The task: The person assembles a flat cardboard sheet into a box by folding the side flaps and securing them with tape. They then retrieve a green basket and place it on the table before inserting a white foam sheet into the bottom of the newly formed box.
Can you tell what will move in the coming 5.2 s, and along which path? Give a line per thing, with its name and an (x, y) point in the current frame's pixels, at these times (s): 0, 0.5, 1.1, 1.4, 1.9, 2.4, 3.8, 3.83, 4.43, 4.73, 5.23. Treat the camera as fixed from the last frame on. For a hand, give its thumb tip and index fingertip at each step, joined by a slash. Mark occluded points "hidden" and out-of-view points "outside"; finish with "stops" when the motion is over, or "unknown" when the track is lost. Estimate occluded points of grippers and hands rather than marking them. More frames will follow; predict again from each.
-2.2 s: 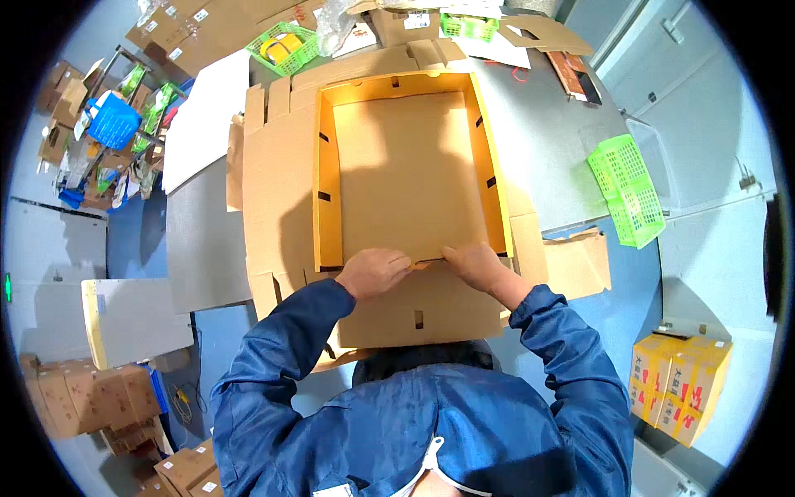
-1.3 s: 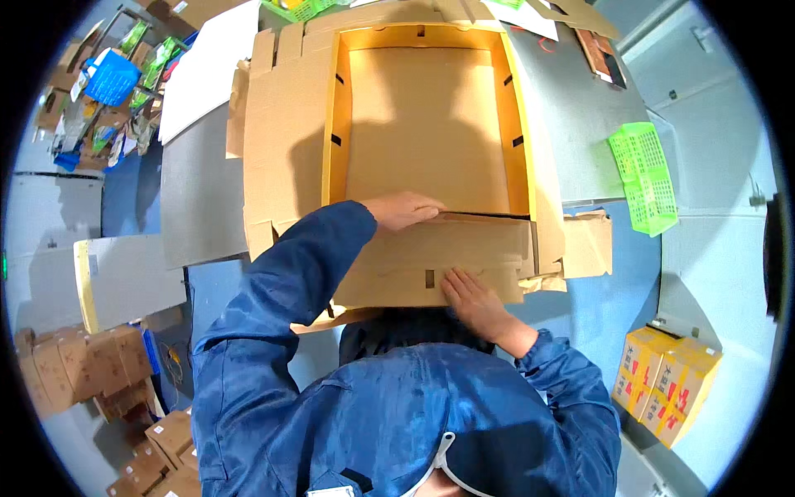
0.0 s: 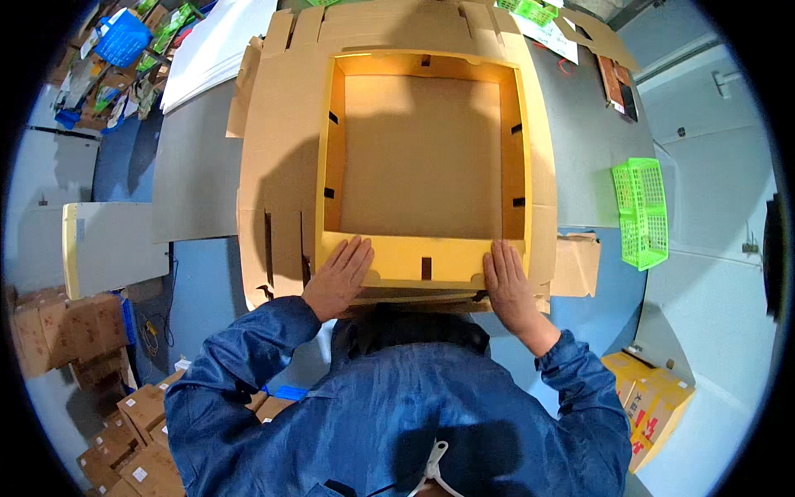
yellow cardboard box: (422, 162) (424, 162) (424, 164) (415, 153) (436, 154) (438, 134) (456, 115) (456, 116) (456, 116) (460, 116) (456, 124)
left hand: (362, 285)/(370, 251) (345, 262)/(354, 249) (347, 273)/(359, 265) (340, 265)/(342, 261) (352, 235)/(330, 193) (347, 199)/(343, 193) (248, 63)/(248, 50) (248, 64)/(248, 51) (253, 48)/(239, 45) (257, 50)/(242, 48) (218, 75)/(219, 64)
right hand: (495, 282)/(490, 258) (505, 271)/(503, 263) (497, 273)/(495, 269) (493, 267)/(489, 258) (514, 228)/(524, 187) (420, 158)/(430, 126) (393, 147)/(404, 134) (394, 147)/(405, 135) (393, 147)/(406, 136) (392, 150)/(405, 138) (393, 153)/(405, 134)

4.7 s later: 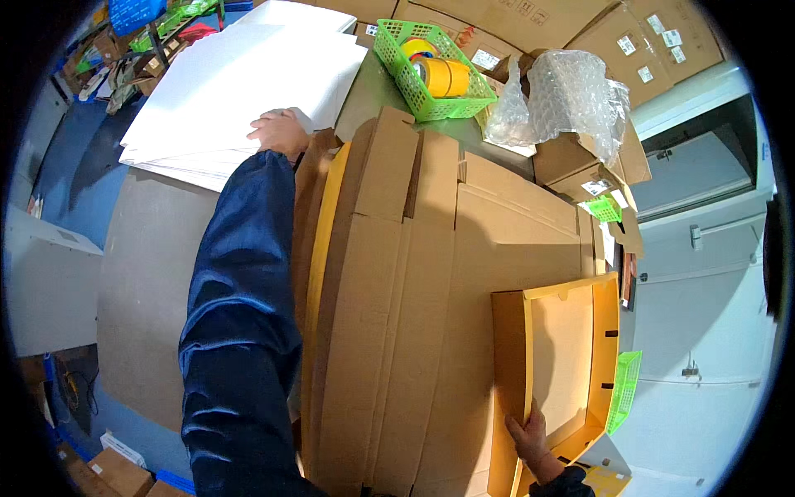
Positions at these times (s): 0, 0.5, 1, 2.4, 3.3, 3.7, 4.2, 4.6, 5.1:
yellow cardboard box: (556, 370) (551, 378) (564, 377) (571, 423) stops
white foam sheet: (246, 97) (251, 87) (341, 312) (711, 389) (723, 379) (704, 362) (643, 430) (630, 425) (594, 437)
left hand: (302, 132)/(278, 113) (254, 188)/(262, 164) (242, 375)/(254, 363) (628, 451)/(627, 421) (675, 466)/(679, 402) (581, 405)/(571, 369) (541, 467)/(513, 467) (617, 326)/(601, 292) (564, 334)/(539, 329)
right hand: (509, 417)/(516, 399) (505, 417)/(516, 393) (493, 395)/(499, 371) (705, 391)/(698, 390) (690, 399)/(685, 371) (665, 396)/(669, 374) (620, 392)/(604, 381) (629, 391)/(639, 365) (625, 332)/(622, 324)

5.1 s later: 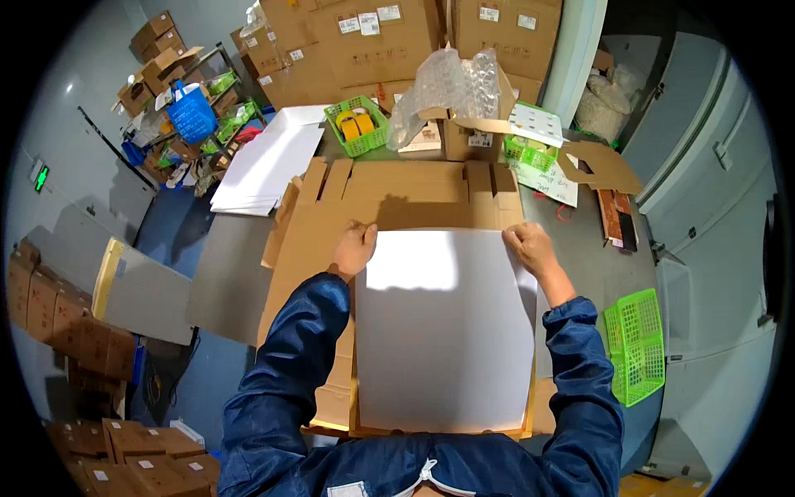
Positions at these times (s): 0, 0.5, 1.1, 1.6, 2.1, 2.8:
left hand: (375, 225)/(370, 231) (389, 235)/(384, 237) (415, 245)/(408, 228) (419, 255)/(412, 236) (448, 321)/(453, 290) (372, 324)/(359, 295)
right hand: (505, 231)/(509, 228) (510, 248)/(517, 245) (506, 249)/(515, 237) (508, 262)/(515, 243) (462, 318)/(472, 288) (418, 361)/(421, 331)

